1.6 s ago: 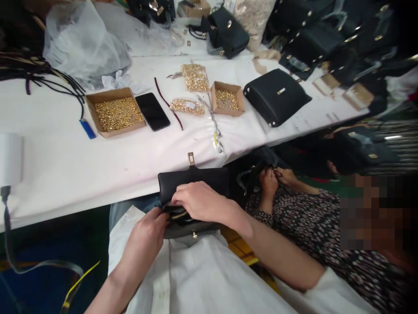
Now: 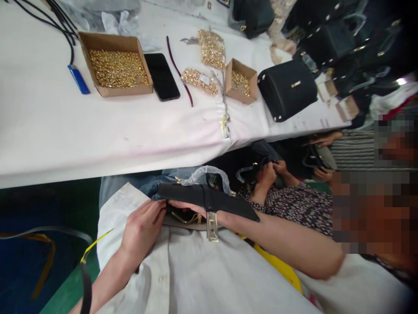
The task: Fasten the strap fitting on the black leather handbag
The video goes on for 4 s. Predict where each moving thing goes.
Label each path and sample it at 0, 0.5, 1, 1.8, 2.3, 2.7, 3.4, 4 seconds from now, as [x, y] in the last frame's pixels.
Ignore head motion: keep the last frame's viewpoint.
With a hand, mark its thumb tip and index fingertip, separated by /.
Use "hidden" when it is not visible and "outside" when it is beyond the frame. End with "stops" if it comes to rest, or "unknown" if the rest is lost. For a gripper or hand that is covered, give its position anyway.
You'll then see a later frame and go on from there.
black leather handbag with gold clasp: [202, 209] [201, 205] [203, 199] [203, 196] [195, 194] [205, 188] [207, 187] [203, 194]
left hand: [162, 208]/[167, 207] [161, 208]/[164, 205] [166, 210]/[169, 198] [164, 202]/[169, 194] [218, 180]/[218, 168] [168, 192]/[172, 187] [163, 189]/[166, 187] [165, 189]/[164, 188]
right hand: [168, 202]/[169, 201] [168, 208]/[167, 205] [170, 206]/[173, 205] [175, 211]/[171, 210] [174, 207]/[176, 203] [174, 187]/[171, 189] [176, 186]/[174, 190] [173, 190]/[171, 192]

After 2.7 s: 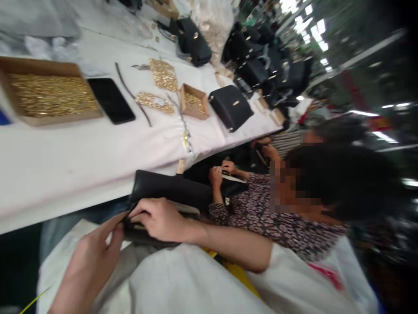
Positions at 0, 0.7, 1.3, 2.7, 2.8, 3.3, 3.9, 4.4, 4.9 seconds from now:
black leather handbag with gold clasp: [168, 209] [170, 208] [167, 217] [168, 231] [168, 231] [165, 220] [164, 217] [162, 221] [161, 222]
left hand: [125, 225]/[132, 218] [120, 222]/[126, 218] [121, 223]/[122, 221] [122, 224]/[124, 222] [122, 224]/[125, 222] [124, 227]/[128, 225] [125, 225]/[125, 223] [123, 228]/[125, 221] [129, 236]/[126, 220]
right hand: [132, 218]/[129, 222] [134, 217]/[131, 222] [132, 221]/[128, 224] [136, 229]/[127, 225] unknown

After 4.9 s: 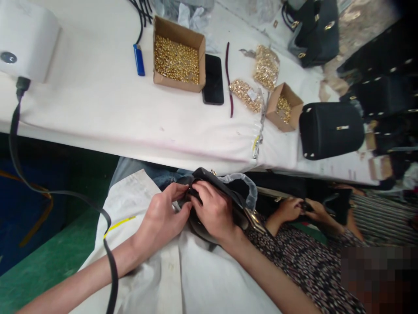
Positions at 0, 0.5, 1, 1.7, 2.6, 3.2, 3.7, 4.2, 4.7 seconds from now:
black leather handbag with gold clasp: [219, 209] [218, 209] [216, 206] [219, 207] [223, 200] [223, 192] stops
left hand: [189, 204]/[189, 190] [188, 207]/[189, 187] [191, 201]/[187, 184] [188, 203]/[190, 192] [185, 194]/[185, 200] [187, 189]/[187, 185] [187, 189]/[188, 187] [184, 189]/[188, 186] [186, 187]/[189, 183]
right hand: [194, 196]/[189, 188] [198, 193]/[194, 183] [199, 196]/[189, 189] [200, 195]/[192, 187] [197, 195]/[186, 187] [196, 192]/[188, 178] [194, 190]/[189, 176] [194, 188]/[186, 177] [194, 188]/[190, 175]

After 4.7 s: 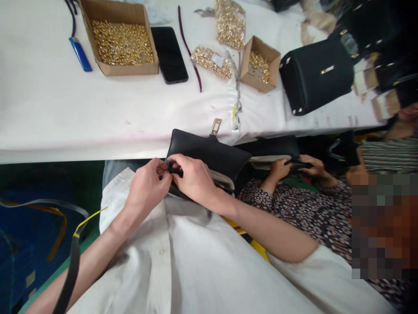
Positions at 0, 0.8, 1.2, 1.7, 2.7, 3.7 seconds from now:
left hand: [166, 174]/[169, 170] [165, 179]/[169, 180] [164, 176]/[164, 170] stops
right hand: [175, 174]/[166, 162] [174, 174]/[162, 170] [174, 172]/[160, 166] [173, 171]/[160, 168] [169, 175]/[158, 169] [172, 170]/[166, 164]

